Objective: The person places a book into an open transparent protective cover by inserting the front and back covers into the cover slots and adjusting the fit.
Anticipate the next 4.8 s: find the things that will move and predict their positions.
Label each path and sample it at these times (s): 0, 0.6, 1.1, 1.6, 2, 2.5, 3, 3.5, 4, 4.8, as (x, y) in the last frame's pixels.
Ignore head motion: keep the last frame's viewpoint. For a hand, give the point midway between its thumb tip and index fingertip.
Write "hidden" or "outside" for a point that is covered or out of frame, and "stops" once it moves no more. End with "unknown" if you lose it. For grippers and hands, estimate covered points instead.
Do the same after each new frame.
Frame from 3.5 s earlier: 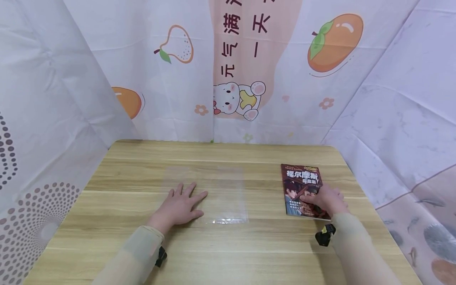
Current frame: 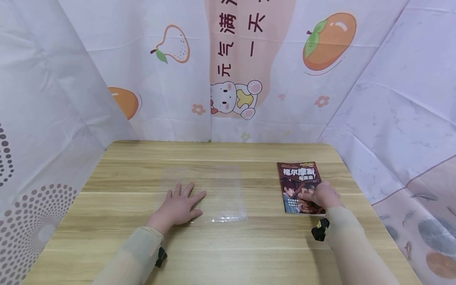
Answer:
dark red illustrated paperback book: (302, 188) (301, 186) (301, 187) (301, 187) (301, 187) (301, 186) (301, 185) (302, 183) (300, 175) (292, 173)
transparent plastic book cover: (203, 192) (203, 192) (203, 192) (203, 192) (203, 192) (203, 192) (205, 193) (206, 195) (210, 197) (218, 197)
right hand: (320, 193) (319, 190) (319, 190) (319, 191) (318, 192) (320, 192) (319, 189) (319, 184) (313, 175) (305, 172)

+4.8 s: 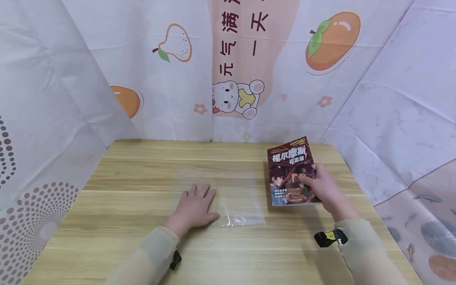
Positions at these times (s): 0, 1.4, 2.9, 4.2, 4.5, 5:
dark red illustrated paperback book: (294, 173) (274, 176) (252, 189) (250, 194) stops
transparent plastic book cover: (219, 197) (228, 198) stops
left hand: (220, 203) (225, 204) (230, 204) stops
right hand: (307, 172) (289, 174) (266, 185) (264, 190) (266, 191) (266, 194)

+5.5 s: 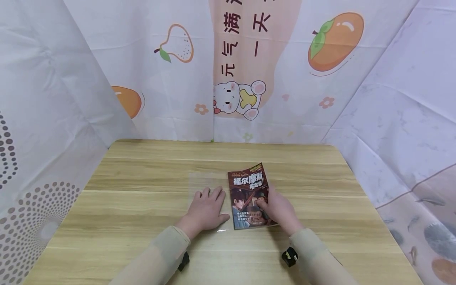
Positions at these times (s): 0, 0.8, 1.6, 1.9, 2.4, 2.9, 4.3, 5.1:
dark red illustrated paperback book: (252, 197) (258, 198) (264, 198) stops
transparent plastic book cover: (231, 199) (234, 204) (239, 204) stops
left hand: (231, 205) (221, 206) (215, 206) stops
right hand: (267, 196) (275, 200) (282, 201) (284, 202) (285, 202) (285, 202) (286, 204) (284, 192)

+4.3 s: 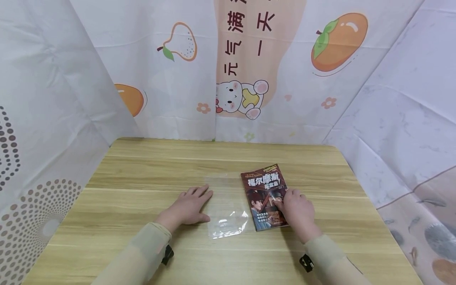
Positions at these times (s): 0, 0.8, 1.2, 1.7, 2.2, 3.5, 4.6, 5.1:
right hand: (287, 204) (286, 192) (284, 192) (281, 193) (276, 191) (245, 195) (242, 198) (244, 198)

